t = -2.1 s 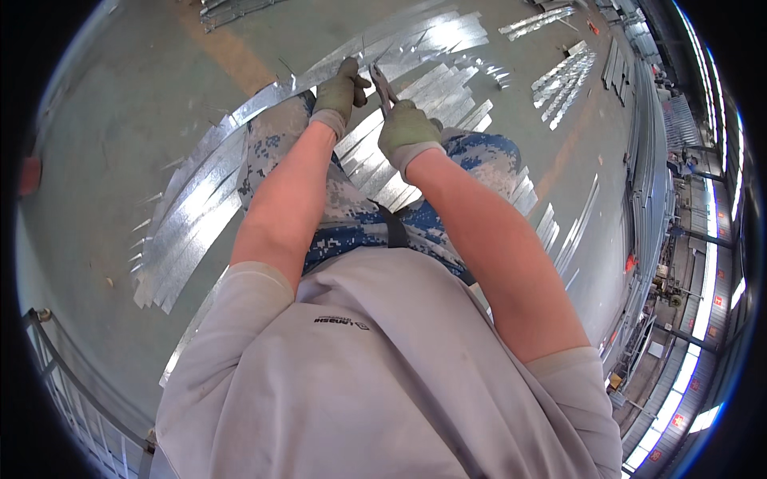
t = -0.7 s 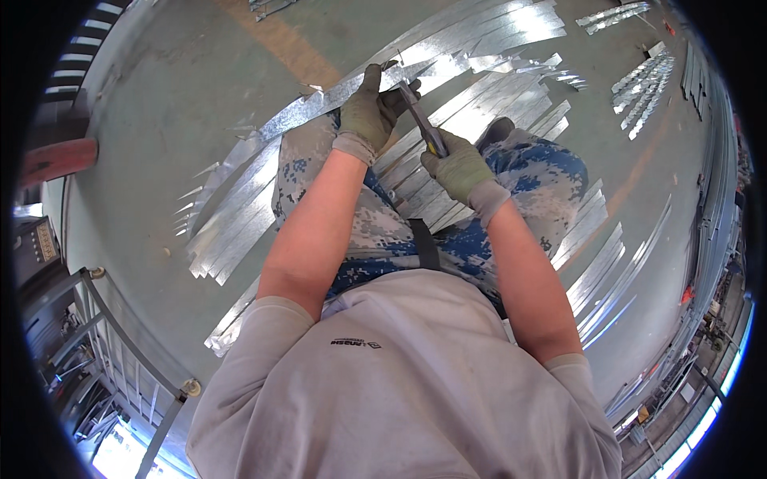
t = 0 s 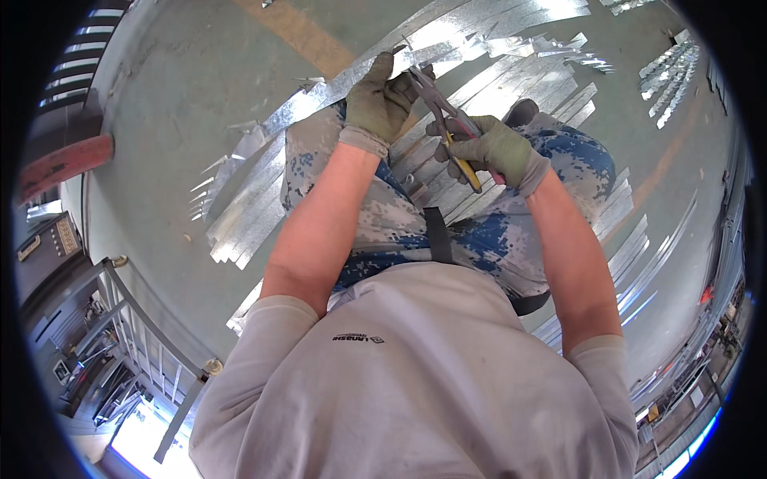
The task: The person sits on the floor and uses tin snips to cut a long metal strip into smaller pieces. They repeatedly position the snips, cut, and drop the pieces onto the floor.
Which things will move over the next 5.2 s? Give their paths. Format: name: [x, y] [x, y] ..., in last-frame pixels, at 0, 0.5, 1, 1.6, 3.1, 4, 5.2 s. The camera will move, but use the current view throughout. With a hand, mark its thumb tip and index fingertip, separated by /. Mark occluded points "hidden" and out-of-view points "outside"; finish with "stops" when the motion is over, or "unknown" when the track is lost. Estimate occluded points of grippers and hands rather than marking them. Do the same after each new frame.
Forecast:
pliers with red and yellow handles: [442, 121] [446, 115] [458, 114] [445, 118] [444, 121] [476, 127] [513, 38]
long notched metal strip: [367, 72] [371, 61] [374, 65] [366, 68] [373, 66] [380, 65] [423, 38]
left hand: [380, 56]/[397, 56] [380, 52]/[402, 47] [377, 51]/[398, 45] [376, 56]/[395, 47] [381, 58]/[399, 51] [352, 66]/[360, 47] [305, 78]/[320, 51]
right hand: [447, 143]/[433, 130] [446, 153]/[430, 133] [450, 148]/[443, 125] [457, 155]/[420, 138] [443, 138]/[429, 153] [468, 134]/[453, 124] [505, 36]/[496, 37]

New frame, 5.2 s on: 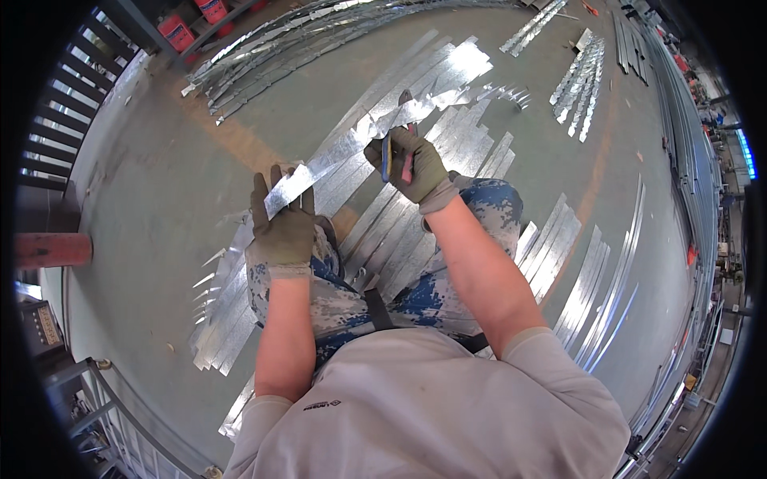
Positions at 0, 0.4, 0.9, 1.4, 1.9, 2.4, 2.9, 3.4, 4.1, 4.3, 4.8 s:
pliers with red and yellow handles: [404, 129] [417, 145] [366, 207] [368, 201] [371, 200] [367, 202] [366, 191] [364, 185] stops
long notched metal strip: [334, 152] [306, 167] [292, 185] [290, 186] [293, 186] [292, 187] [295, 186] [298, 184] [300, 181] stops
left hand: [254, 199]/[262, 175] [281, 171]/[292, 156] [283, 177]/[290, 162] [287, 179]/[294, 162] [289, 180]/[295, 163] [290, 180]/[295, 164] [295, 175]/[306, 164] [303, 169]/[320, 169] [310, 165]/[326, 162] stops
right hand: [397, 130]/[391, 133] [408, 135]/[397, 138] [362, 228]/[361, 220] [364, 222]/[366, 218] [366, 223]/[367, 214] [365, 240]/[361, 207] [373, 232]/[375, 196] [377, 227]/[383, 185] [382, 221]/[390, 177] [377, 218]/[392, 178] [386, 213]/[390, 184]

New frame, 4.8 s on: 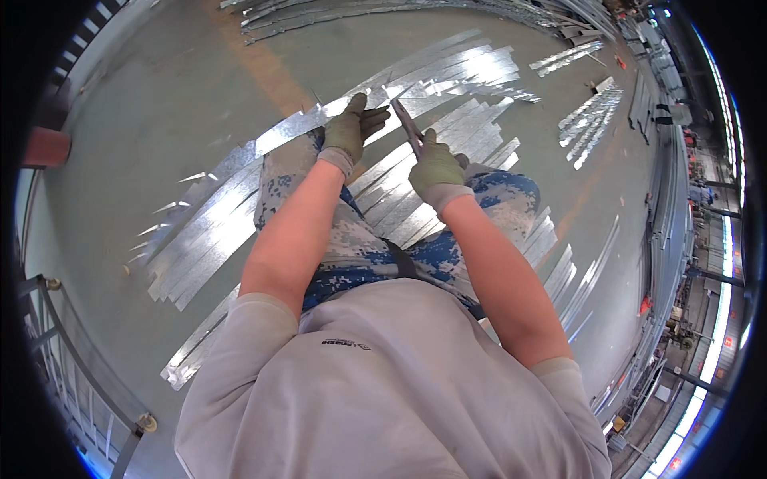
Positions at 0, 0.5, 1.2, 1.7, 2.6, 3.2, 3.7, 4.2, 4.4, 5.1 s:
pliers with red and yellow handles: [410, 129] [397, 140] [396, 139] [404, 145] [405, 144] [455, 142] [423, 153] [397, 154] [396, 153] [395, 148]
long notched metal strip: [340, 107] [336, 109] [333, 111] [335, 110] [352, 102] [377, 102] [348, 107] [340, 112] stops
left hand: [359, 96]/[368, 98] [353, 101]/[359, 98] [343, 103]/[352, 99] [344, 105]/[357, 98] [321, 101]/[322, 89] [372, 101]/[376, 89] [342, 101]/[350, 91] [347, 101]/[356, 92] [350, 102]/[358, 92] [343, 98]/[359, 94]
right hand: [421, 164]/[430, 139] [398, 170]/[401, 151] [397, 167]/[393, 157] [406, 162]/[391, 160] [412, 160]/[394, 154] [459, 155]/[442, 152] [422, 171]/[415, 168] [397, 176]/[393, 171] stops

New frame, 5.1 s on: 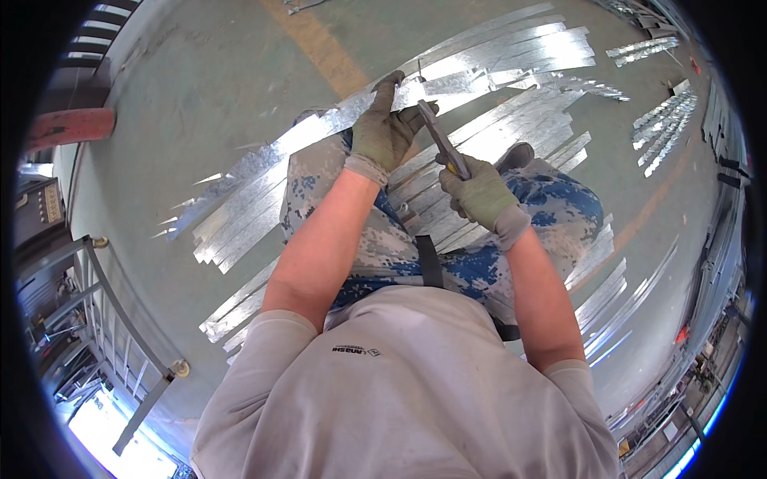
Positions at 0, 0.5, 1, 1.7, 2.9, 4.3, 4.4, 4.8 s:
pliers with red and yellow handles: [443, 143] [441, 148] [440, 146] [444, 148] [445, 136] [456, 129] [459, 138] [439, 155]
right hand: [440, 175]/[441, 167] [440, 180]/[426, 172] [433, 182]/[420, 169] [435, 178]/[430, 167] [445, 173]/[456, 155] [470, 171]/[479, 151] [470, 180]/[478, 159] [429, 182]/[426, 173]

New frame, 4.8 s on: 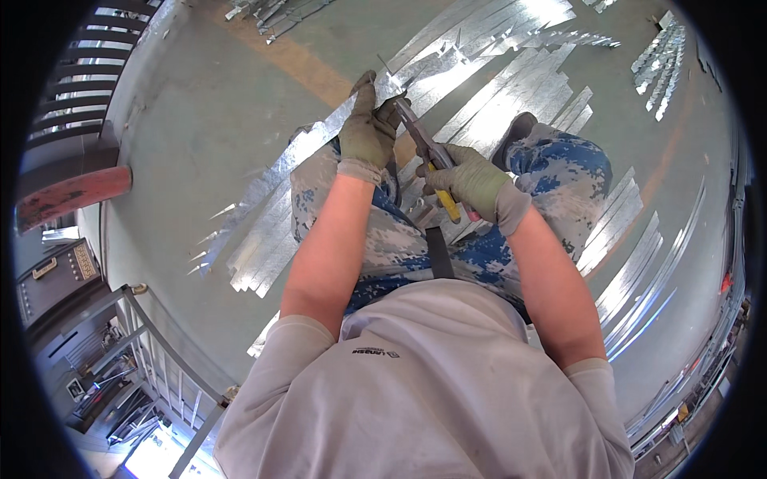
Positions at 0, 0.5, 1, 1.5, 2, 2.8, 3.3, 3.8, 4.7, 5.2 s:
pliers with red and yellow handles: [425, 145] [423, 142] [418, 141] [444, 127] [441, 124] [428, 135] [429, 135] [430, 134] [449, 143] [459, 133]
long notched metal strip: [352, 107] [351, 107] [351, 105] [364, 94] [356, 100] [365, 97] [362, 97] stops
left hand: [361, 87]/[372, 75] [361, 93]/[369, 78] [361, 93]/[368, 77] [352, 93]/[363, 80] [343, 100]/[354, 94] [365, 100]/[372, 82] [353, 103]/[360, 83] [350, 106]/[363, 96] [354, 102]/[360, 81] [340, 102]/[341, 85]
right hand: [420, 174]/[418, 165] [418, 163]/[421, 159] [422, 168]/[413, 156] [436, 160]/[424, 143] [437, 155]/[424, 136] [440, 162]/[406, 152] [445, 168]/[407, 162] [440, 157]/[413, 156] [451, 166]/[431, 152] [453, 164]/[439, 136]

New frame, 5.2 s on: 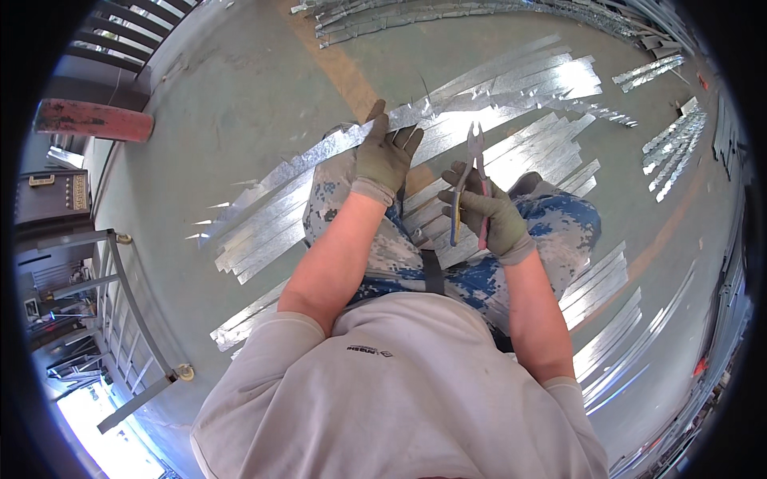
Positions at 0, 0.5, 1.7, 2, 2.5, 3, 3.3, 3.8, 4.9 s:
pliers with red and yellow handles: [475, 169] [507, 154] [490, 157] [488, 158] [484, 160] [474, 173] [488, 176] [492, 166] [501, 175]
long notched metal strip: [397, 119] [436, 101] [443, 133] [444, 133] [441, 134] [434, 127] [418, 117] [452, 114] [459, 109]
left hand: [381, 116]/[385, 102] [433, 97]/[433, 83] [432, 131]/[436, 115] [432, 131]/[436, 116] [434, 131]/[439, 117] [425, 125]/[429, 110] [402, 121]/[406, 108] [351, 133]/[359, 120] [404, 114]/[409, 110]
right hand: [464, 193]/[457, 168] [499, 164]/[492, 141] [492, 177]/[467, 168] [485, 180]/[466, 169] [466, 184]/[471, 181] [464, 198]/[453, 185] [476, 197]/[467, 178] [481, 177]/[473, 161] [486, 174]/[482, 167]

